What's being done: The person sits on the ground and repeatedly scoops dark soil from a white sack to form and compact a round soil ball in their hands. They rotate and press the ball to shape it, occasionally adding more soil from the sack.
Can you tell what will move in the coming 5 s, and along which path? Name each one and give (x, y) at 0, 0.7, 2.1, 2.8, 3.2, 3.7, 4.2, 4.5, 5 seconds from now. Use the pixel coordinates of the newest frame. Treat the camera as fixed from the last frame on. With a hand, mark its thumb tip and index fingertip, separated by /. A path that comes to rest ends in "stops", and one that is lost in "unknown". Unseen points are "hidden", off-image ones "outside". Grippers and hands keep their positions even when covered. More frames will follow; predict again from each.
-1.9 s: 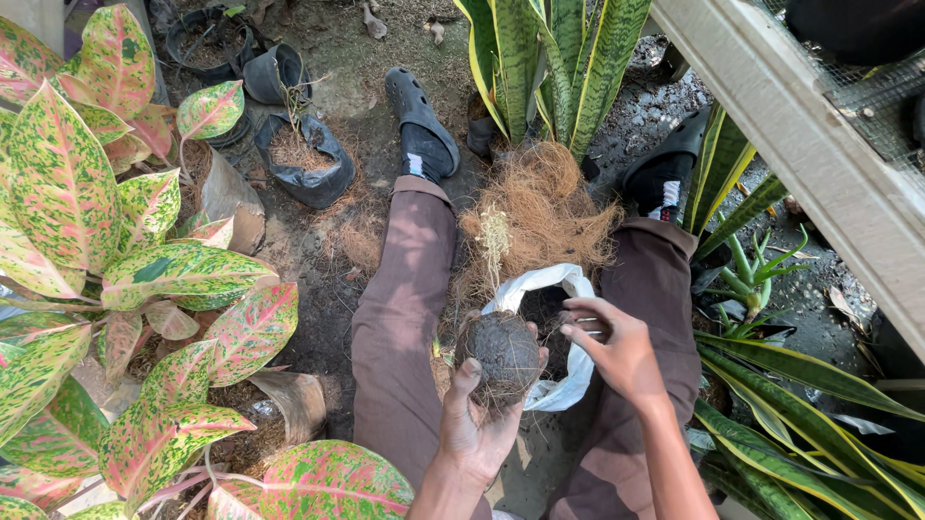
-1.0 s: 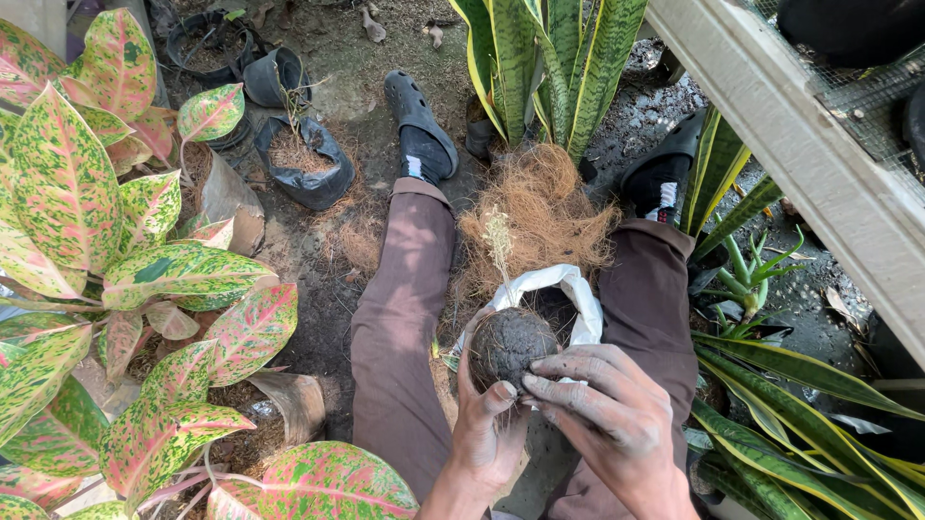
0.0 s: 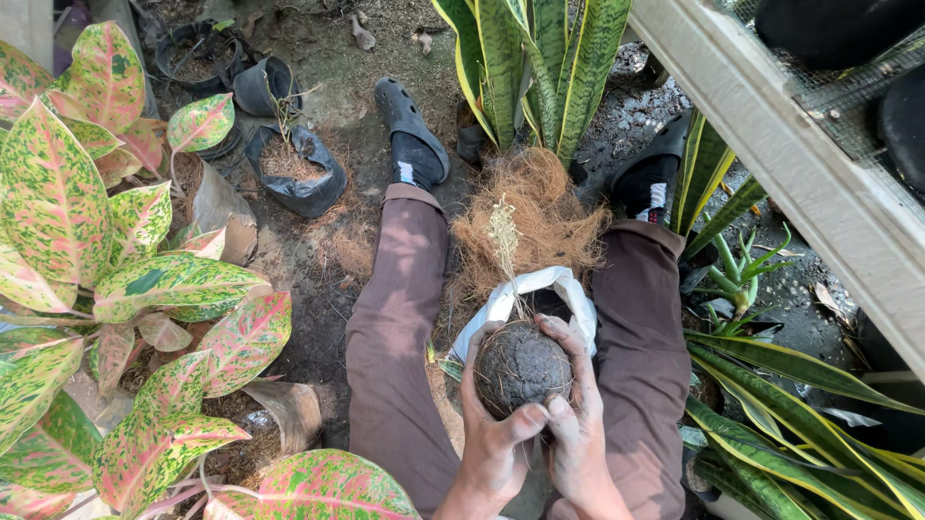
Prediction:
dark soil ball with a small pale plant: (522, 371) (517, 377) (557, 298) (544, 278) (543, 292) (541, 316) (537, 330) (537, 332) (541, 326)
left hand: (538, 414)/(512, 329) (532, 420)/(504, 333) (591, 327)/(546, 256) (581, 316)/(524, 231) (524, 294)/(515, 249) (492, 288)/(511, 276) (530, 316)/(519, 291) (524, 309)/(515, 289) (515, 299)/(517, 279)
right hand: (554, 396)/(550, 328) (558, 407)/(543, 324) (606, 313)/(585, 253) (603, 300)/(579, 216) (594, 313)/(569, 236) (569, 335)/(553, 261) (572, 351)/(550, 280) (574, 353)/(550, 283) (568, 368)/(562, 276)

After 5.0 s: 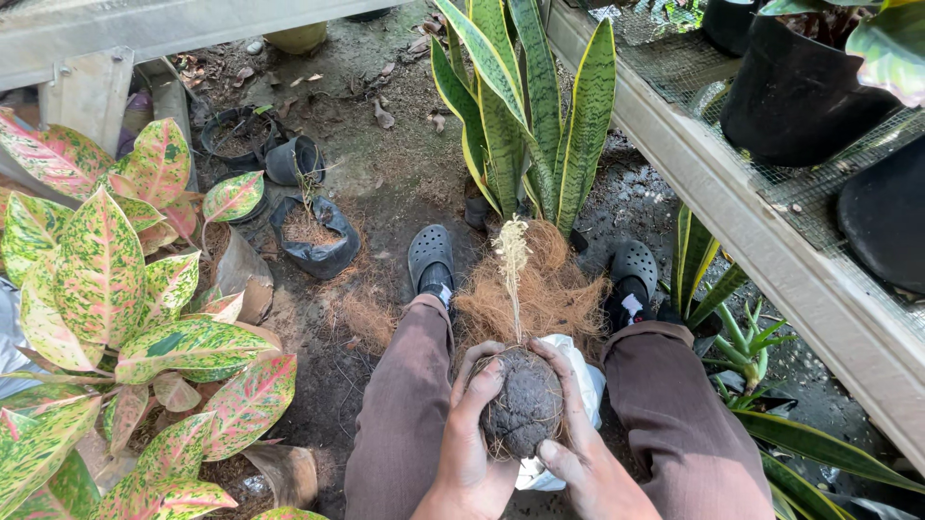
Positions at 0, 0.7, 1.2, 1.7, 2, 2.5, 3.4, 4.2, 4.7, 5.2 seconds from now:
dark soil ball with a small pale plant: (519, 400) (525, 401) (522, 398) (523, 402) (523, 408) (529, 421) (532, 423) (530, 401) stops
left hand: (493, 373)/(499, 352) (495, 376)/(504, 353) (494, 370)/(502, 356) (510, 385)/(505, 364) (522, 393)/(511, 371) (552, 415)/(530, 389) (560, 429)/(532, 390) (564, 419)/(529, 364) (536, 404)/(508, 358) (543, 405)/(514, 361)
right hand: (541, 447)/(546, 350) (537, 444)/(550, 353) (523, 441)/(543, 352) (537, 433)/(542, 350) (559, 432)/(539, 358) (577, 417)/(552, 363) (587, 400)/(556, 371) (605, 394)/(550, 353) (590, 433)/(541, 352) (555, 447)/(543, 352)

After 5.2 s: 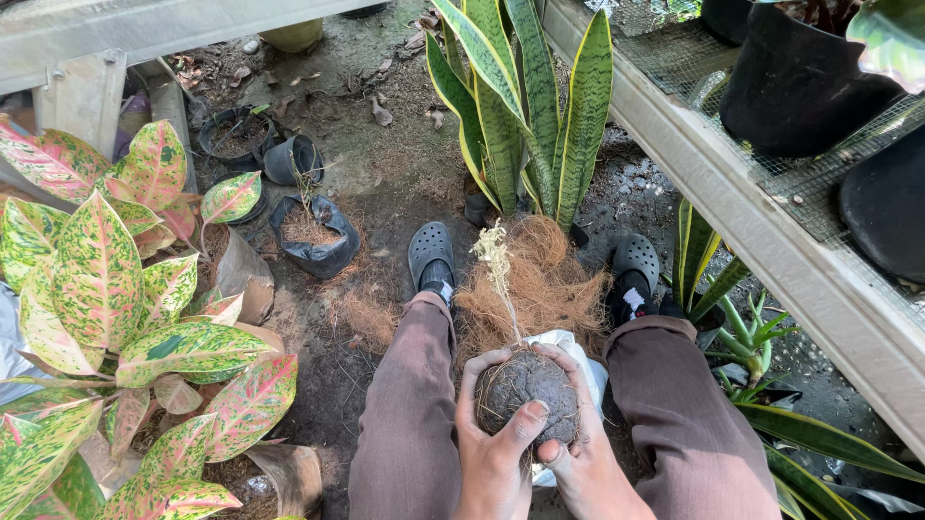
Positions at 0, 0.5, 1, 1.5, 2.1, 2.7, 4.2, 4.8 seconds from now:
dark soil ball with a small pale plant: (526, 400) (527, 395) (527, 395) (523, 397) (523, 404) (531, 423) (543, 393) (516, 406)
left hand: (541, 403)/(511, 359) (534, 397)/(507, 355) (539, 393)/(510, 356) (522, 383)/(504, 354) (524, 407)/(508, 373) (540, 422)/(523, 395) (522, 429)/(513, 346) (476, 379)/(494, 356)
right hand: (553, 445)/(541, 349) (576, 432)/(542, 346) (552, 430)/(541, 346) (528, 426)/(535, 345) (553, 430)/(538, 356) (581, 415)/(553, 372) (618, 382)/(569, 346) (596, 435)/(562, 345)

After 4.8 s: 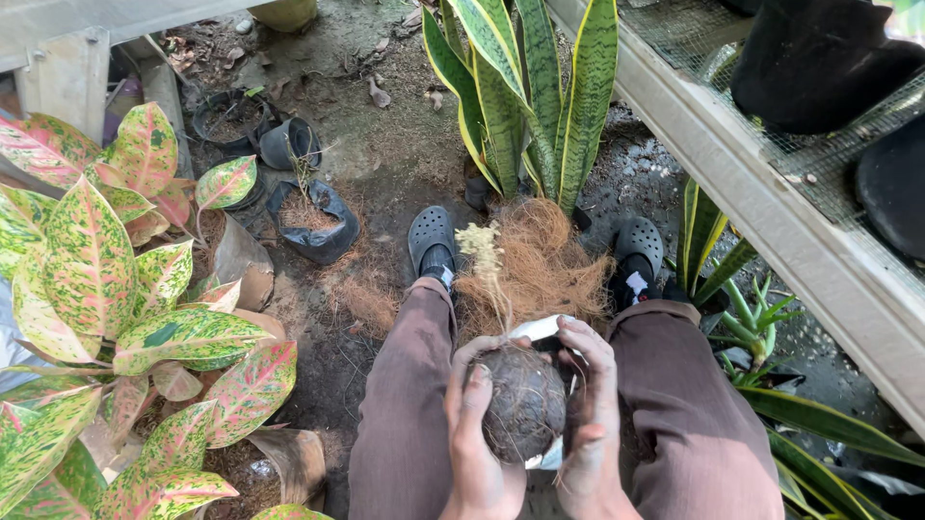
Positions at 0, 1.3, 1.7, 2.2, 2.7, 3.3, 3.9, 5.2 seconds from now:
dark soil ball with a small pale plant: (519, 400) (585, 402) (532, 409) (560, 375) (534, 407) (533, 391) (522, 385) (524, 383)
left hand: (479, 373)/(497, 349) (593, 465)/(559, 349) (552, 405)/(539, 374) (612, 426)/(535, 322) (481, 379)/(509, 352) (475, 369)/(515, 349) (468, 359)/(503, 332) (538, 383)/(510, 341)
right hand: (601, 431)/(566, 338) (672, 383)/(606, 351) (570, 411)/(544, 388) (614, 352)/(573, 325) (622, 419)/(579, 344) (609, 397)/(548, 352) (521, 433)/(539, 337) (539, 407)/(548, 340)

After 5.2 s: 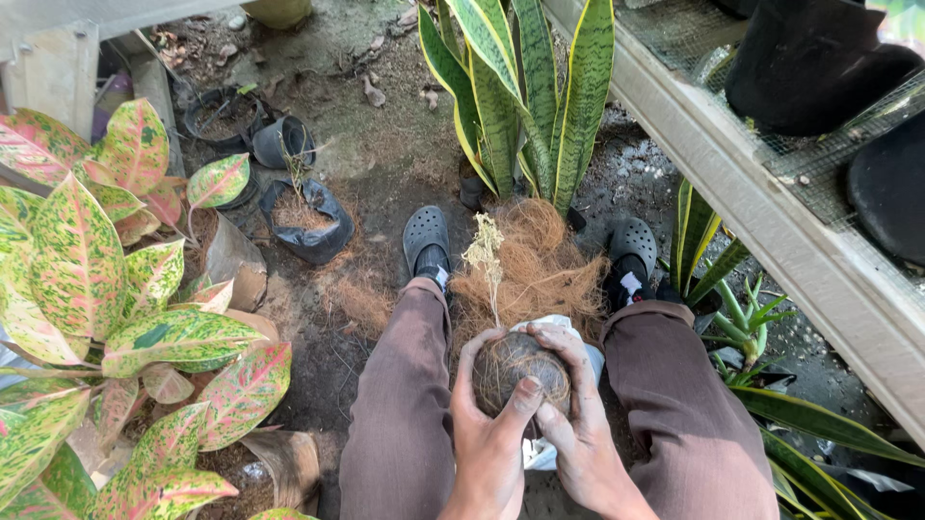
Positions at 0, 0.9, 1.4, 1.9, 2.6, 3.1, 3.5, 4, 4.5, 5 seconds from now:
dark soil ball with a small pale plant: (520, 381) (532, 401) (532, 394) (528, 398) (523, 393) (526, 381) (537, 371) (534, 369) (539, 373) (507, 396)
left hand: (534, 381)/(506, 339) (520, 389)/(518, 346) (541, 407)/(519, 342) (541, 409)/(518, 351) (479, 373)/(509, 338) (480, 366)/(514, 336) (528, 379)/(522, 330) (457, 359)/(508, 318) (505, 394)/(474, 319) (515, 402)/(497, 351)
right hand: (535, 404)/(543, 338) (574, 418)/(552, 349) (556, 419)/(549, 352) (559, 414)/(543, 361) (562, 427)/(528, 337) (563, 403)/(535, 330) (598, 381)/(558, 317) (519, 427)/(557, 314) (594, 406)/(563, 332) (544, 444)/(542, 336)

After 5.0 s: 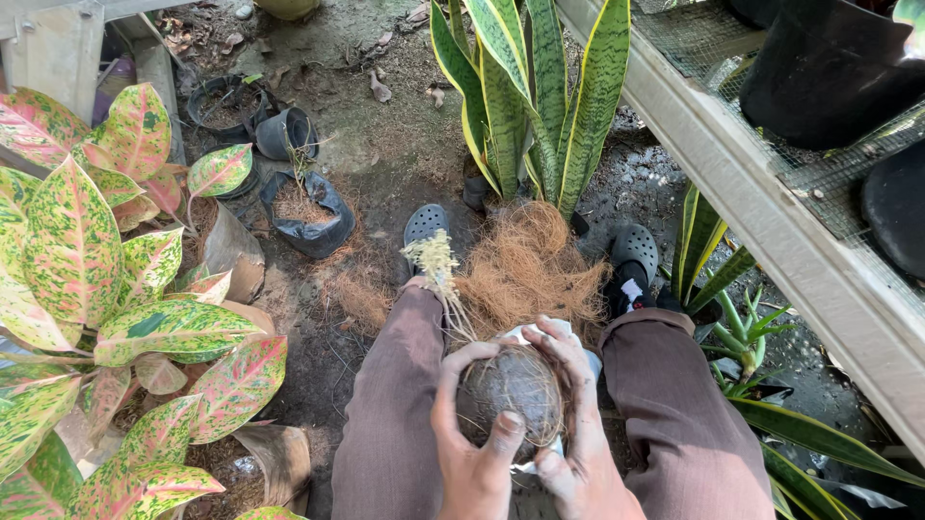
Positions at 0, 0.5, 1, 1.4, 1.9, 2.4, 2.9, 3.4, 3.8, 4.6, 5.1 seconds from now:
dark soil ball with a small pale plant: (510, 400) (518, 402) (524, 397) (526, 391) (522, 411) (546, 439) (602, 420) (535, 436) (537, 439) (562, 417) (514, 395)
left hand: (520, 407)/(501, 354) (531, 410)/(509, 362) (553, 431)/(520, 341) (511, 401)/(512, 335) (479, 384)/(500, 343) (507, 438)/(553, 385) (560, 463)/(541, 360) (557, 441)/(540, 401) (564, 439)/(547, 410) (566, 429)/(543, 351) (462, 358)/(493, 335)
right hand: (548, 451)/(547, 339) (544, 435)/(534, 348) (553, 424)/(549, 342) (544, 427)/(561, 333) (524, 490)/(552, 349) (582, 489)/(574, 395) (700, 408)/(623, 364) (587, 452)/(567, 395) (577, 435)/(570, 397) (640, 407)/(601, 378) (558, 314)/(550, 309)

